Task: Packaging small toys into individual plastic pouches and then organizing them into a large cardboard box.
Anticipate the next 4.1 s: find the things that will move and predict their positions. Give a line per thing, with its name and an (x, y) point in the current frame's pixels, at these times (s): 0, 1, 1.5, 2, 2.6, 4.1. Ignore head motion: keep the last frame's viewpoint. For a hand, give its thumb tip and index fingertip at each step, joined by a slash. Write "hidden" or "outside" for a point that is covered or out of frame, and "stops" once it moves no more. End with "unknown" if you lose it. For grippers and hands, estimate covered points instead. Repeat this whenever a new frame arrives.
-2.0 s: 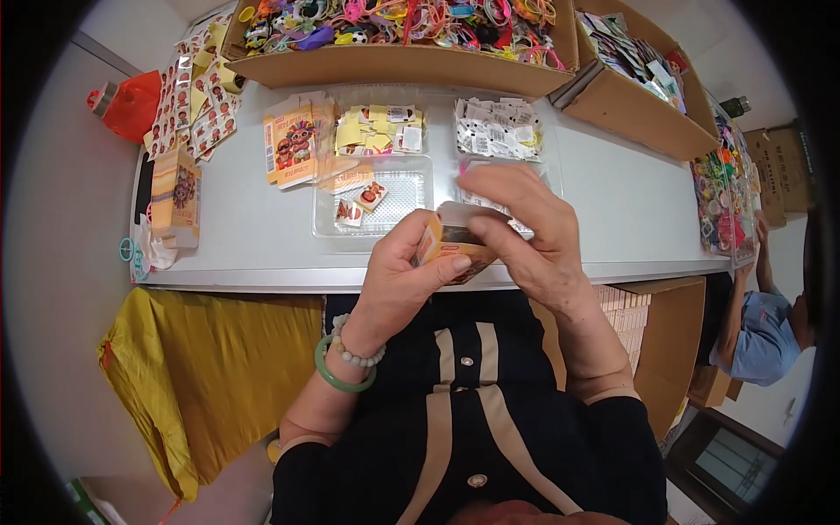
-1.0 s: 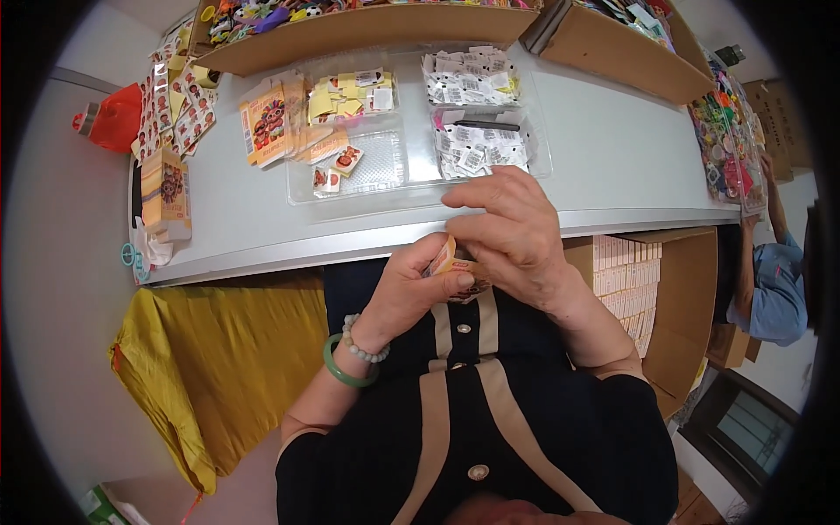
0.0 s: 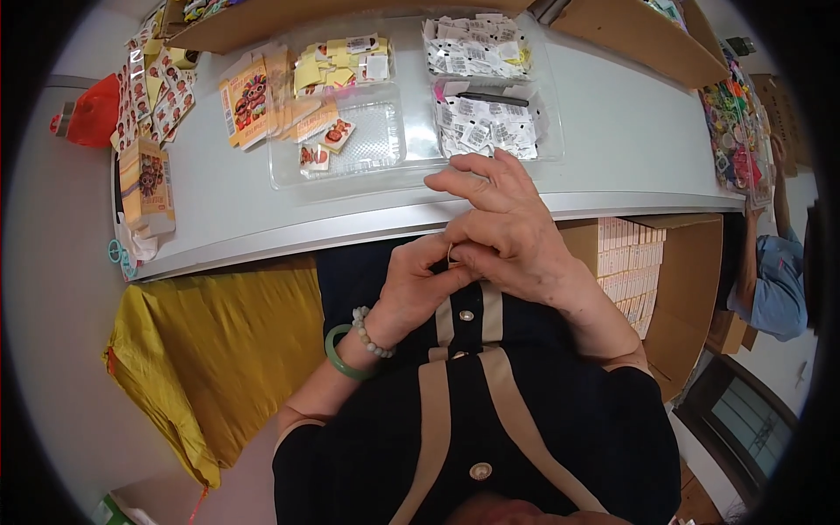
orange cartoon toy box: (457, 259) (476, 255) (479, 255) (471, 256) (454, 270) (449, 262)
left hand: (475, 273)/(474, 253) (471, 280)/(472, 256) (468, 276)/(475, 240) (465, 276)/(460, 257) (452, 289)/(454, 258) (431, 262)/(445, 242)
right hand: (466, 248)/(464, 237) (523, 260)/(512, 254) (520, 237)/(501, 229) (512, 253)/(508, 239) (496, 280)/(496, 268) (466, 252)/(455, 248)

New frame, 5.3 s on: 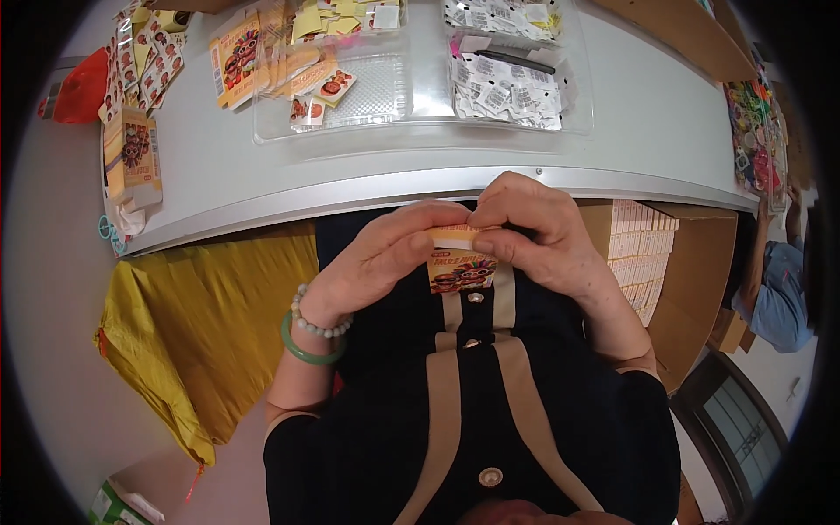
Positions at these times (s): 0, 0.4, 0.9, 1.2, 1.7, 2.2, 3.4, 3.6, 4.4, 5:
orange cartoon toy box: (461, 261) (461, 259) (464, 257) (466, 256) (462, 258) (467, 257) (466, 262) (466, 262) (478, 256) (481, 255)
left hand: (437, 236)/(465, 218) (443, 220)/(455, 211) (446, 220)/(454, 210) (448, 215)/(455, 206) (444, 221)/(454, 212) (445, 228)/(456, 202) (444, 242)/(454, 211) (446, 245)/(457, 208) (462, 242)/(461, 195) (462, 240)/(464, 179)
right hand: (482, 250)/(481, 226) (478, 231)/(480, 219) (478, 225)/(481, 212) (477, 216)/(478, 205) (483, 222)/(476, 213) (487, 216)/(481, 208) (499, 235)/(483, 216) (496, 235)/(481, 214) (490, 226)/(487, 211) (502, 227)/(489, 213)

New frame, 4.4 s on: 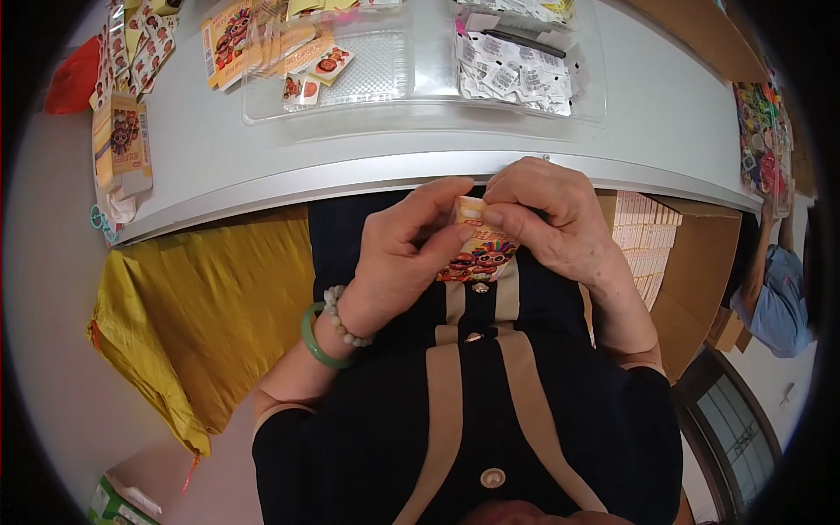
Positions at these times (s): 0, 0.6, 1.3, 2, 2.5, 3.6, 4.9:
orange cartoon toy box: (479, 245) (480, 239) (470, 238) (487, 245) (474, 240) (478, 251) (706, 95)
left hand: (463, 230)/(463, 180) (463, 228)/(466, 164) (457, 221)/(467, 190) (472, 238)/(464, 180) (472, 231)/(470, 174) (447, 231)/(453, 210) (267, 99)/(263, 94)
right hand: (493, 214)/(489, 197) (505, 215)/(492, 200) (505, 218)/(491, 197) (485, 212)/(484, 202) (491, 217)/(491, 204) (496, 230)/(486, 210) (691, 110)/(701, 101)

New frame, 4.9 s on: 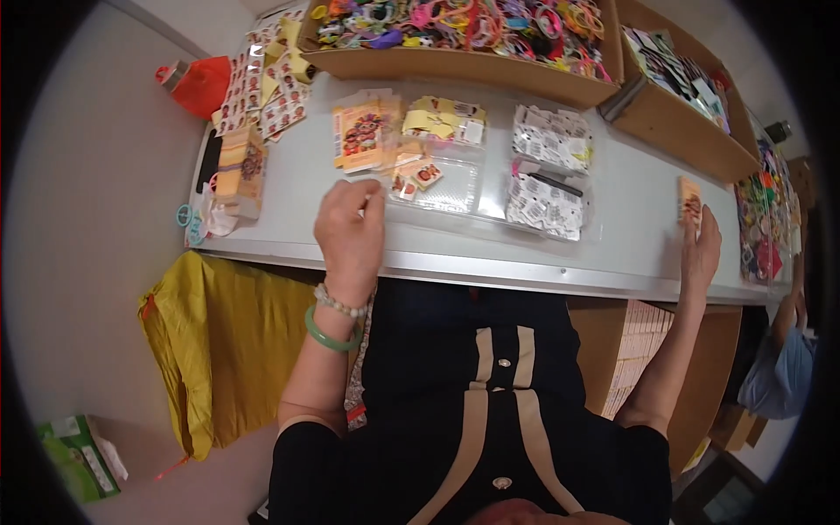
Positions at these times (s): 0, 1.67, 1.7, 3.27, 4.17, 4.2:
orange cartoon toy box: (689, 202) (705, 193) stops
orange cartoon toy box: (358, 134) (485, 273) (486, 273) (492, 300) (496, 314) (496, 315)
left hand: (382, 193)/(379, 189) (464, 258)/(493, 251) (463, 258)/(492, 251) (482, 300)/(489, 277) (477, 314)/(481, 283) (477, 316)/(482, 287)
right hand: (685, 218)/(696, 208) (513, 268)/(512, 250) (517, 268)/(518, 246) (510, 301)/(519, 264) (515, 311)/(520, 304) (513, 315)/(516, 306)

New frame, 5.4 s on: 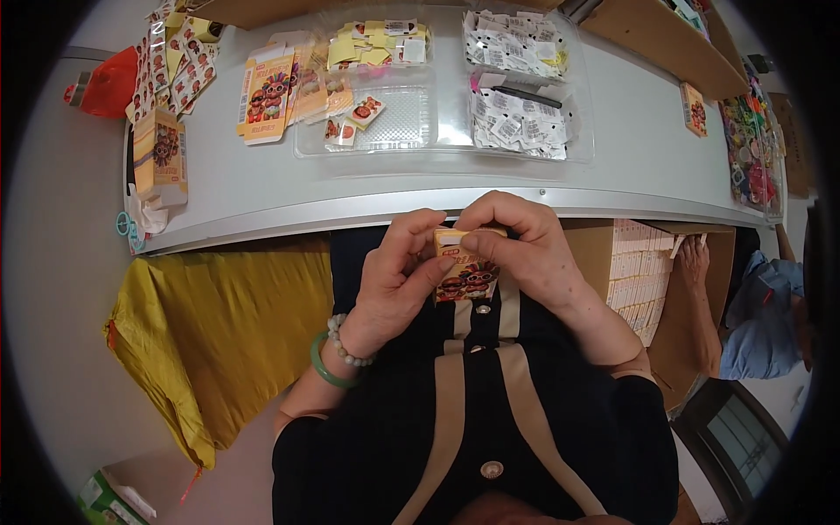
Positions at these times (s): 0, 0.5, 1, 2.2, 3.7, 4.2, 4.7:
orange cartoon toy box: (465, 268) (465, 270) (471, 273) (538, 180) (457, 206) (454, 210) (466, 221)
small white sachet: hidden hidden hidden hidden (570, 130) (583, 113) hidden
left hand: (448, 260)/(440, 216) (450, 259)/(443, 217) (451, 262)/(457, 230) (473, 216)/(452, 144) (484, 239)/(477, 168) (477, 236)/(473, 175) (488, 252)/(494, 206)
right hand: (470, 243)/(465, 233) (501, 244)/(472, 234) (507, 257)/(476, 243) (542, 201)/(538, 162) (564, 116)/(559, 111) (578, 99)/(571, 90) (492, 184)/(482, 167)

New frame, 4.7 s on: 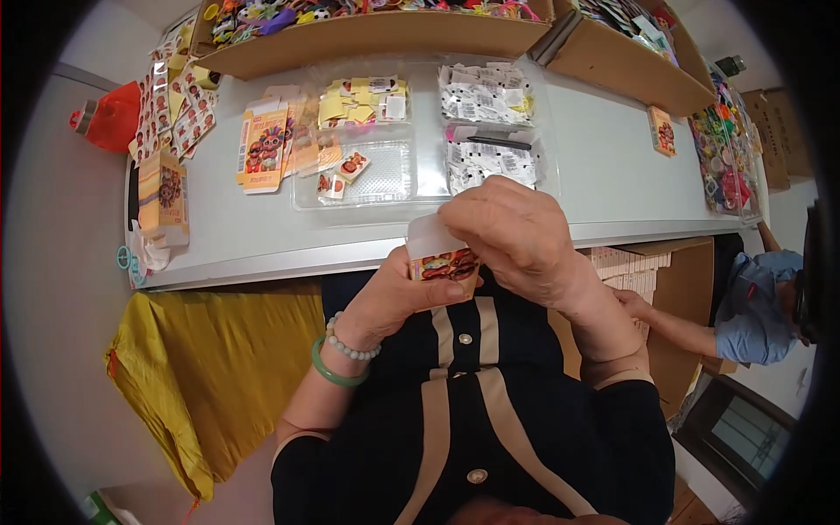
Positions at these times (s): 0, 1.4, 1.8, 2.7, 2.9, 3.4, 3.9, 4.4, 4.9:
orange cartoon toy box: (442, 262) (360, 257) (363, 260) (370, 200) (404, 166) (447, 126) (437, 114) (453, 135) (421, 120)
small cartoon sticker: (353, 164) (349, 167) (355, 165) (425, 101) hidden hidden hidden hidden hidden
shiny pastel cards: hidden hidden hidden hidden hidden hidden hidden (590, 17) (620, 20)
left hand: (463, 289)/(468, 248) (383, 295)/(381, 239) (388, 298)/(387, 244) (401, 239)/(398, 189) (445, 208)/(433, 154) (474, 162)/(465, 122) (468, 148)/(463, 118) (469, 177)/(476, 105) (452, 158)/(447, 118)
right hand: (462, 230)/(451, 217) (373, 162)/(366, 159) (375, 163)/(368, 157) (438, 93)/(437, 90) (455, 141)/(439, 124) (602, 29)/(600, 21) (585, 33)/(586, 25) (608, 14)/(609, 16) (642, 22)/(643, 29)

